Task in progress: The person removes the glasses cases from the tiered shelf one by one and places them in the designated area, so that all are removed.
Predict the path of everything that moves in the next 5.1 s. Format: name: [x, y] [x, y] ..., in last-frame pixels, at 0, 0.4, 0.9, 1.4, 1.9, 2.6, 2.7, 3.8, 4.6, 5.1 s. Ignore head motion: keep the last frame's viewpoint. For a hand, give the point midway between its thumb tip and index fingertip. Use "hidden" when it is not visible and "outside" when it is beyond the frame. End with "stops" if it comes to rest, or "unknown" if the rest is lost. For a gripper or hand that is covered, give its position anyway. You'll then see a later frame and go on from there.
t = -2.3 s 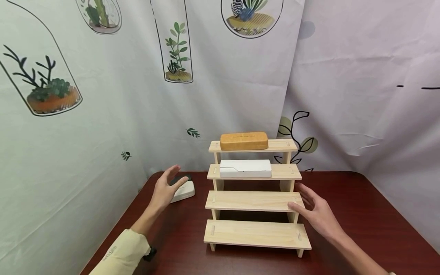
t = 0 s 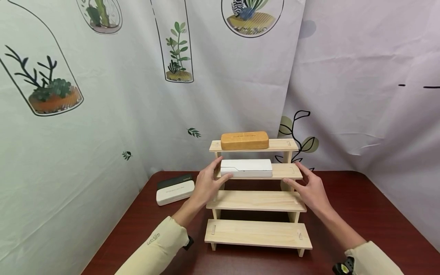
white rectangular glasses case: [246, 167] [246, 167] [246, 168] [246, 168] [247, 168] [247, 169] [246, 169] [241, 171] [225, 175] [210, 181]
left hand: [225, 166] [225, 166] [224, 167] [224, 168] [224, 169] [224, 170] [224, 170] [217, 174] [199, 179] [184, 186]

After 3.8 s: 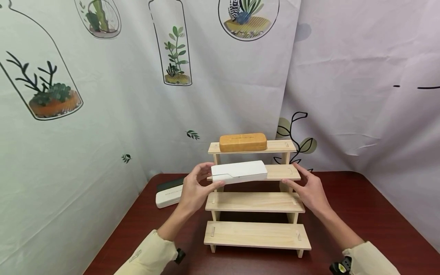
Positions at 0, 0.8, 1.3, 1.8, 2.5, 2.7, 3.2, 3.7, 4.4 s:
white rectangular glasses case: [239, 172] [223, 176] [208, 182] [193, 186] [183, 188] [181, 189] [179, 193] [180, 200] [180, 204]
left hand: [216, 175] [198, 180] [182, 187] [168, 193] [157, 194] [155, 196] [155, 200] [157, 205] [157, 207]

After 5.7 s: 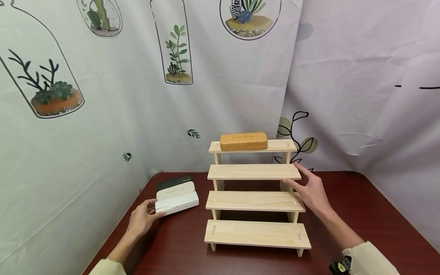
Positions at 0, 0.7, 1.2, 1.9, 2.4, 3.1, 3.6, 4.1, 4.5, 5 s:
left hand: [155, 209] [154, 210] [154, 210] [152, 208] [151, 206] [152, 205] [149, 200] [153, 180] [169, 165] [190, 150]

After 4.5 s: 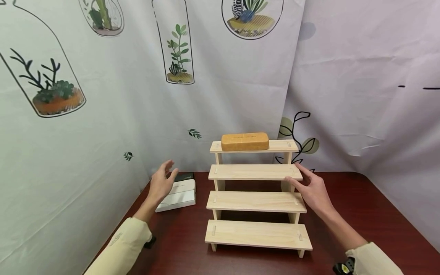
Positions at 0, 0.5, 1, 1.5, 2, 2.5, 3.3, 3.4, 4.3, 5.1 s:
left hand: [170, 165] [191, 150] [205, 145] [214, 143] [223, 140] [224, 140] [224, 140] [224, 140] [222, 142] [220, 146]
right hand: [291, 171] [292, 170] [292, 169] [292, 164] [293, 153] [289, 146] stops

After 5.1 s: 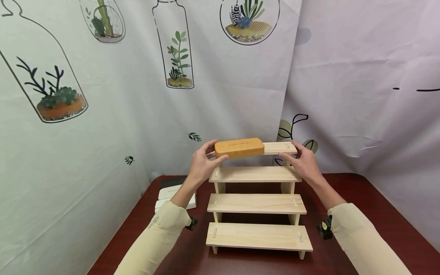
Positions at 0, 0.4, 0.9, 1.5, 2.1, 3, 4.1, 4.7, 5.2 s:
tan glasses case: [239, 148] [238, 150] [237, 153] [231, 158] [219, 164] [207, 182] [197, 199] [187, 203] [178, 206]
left hand: [220, 149] [218, 152] [215, 155] [208, 159] [196, 167] [184, 185] [173, 202] [163, 207] [155, 210]

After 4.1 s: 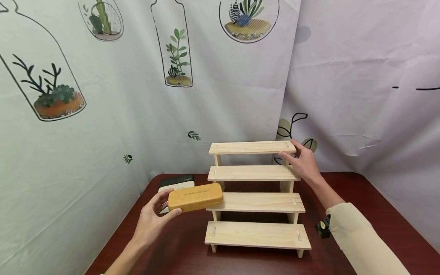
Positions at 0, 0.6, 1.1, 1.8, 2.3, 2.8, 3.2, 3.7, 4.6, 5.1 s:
tan glasses case: [196, 198] [186, 202] [177, 205] [175, 209] [174, 213] stops
left hand: [172, 201] [162, 206] [154, 208] [153, 212] [153, 215] [154, 217] [153, 219] stops

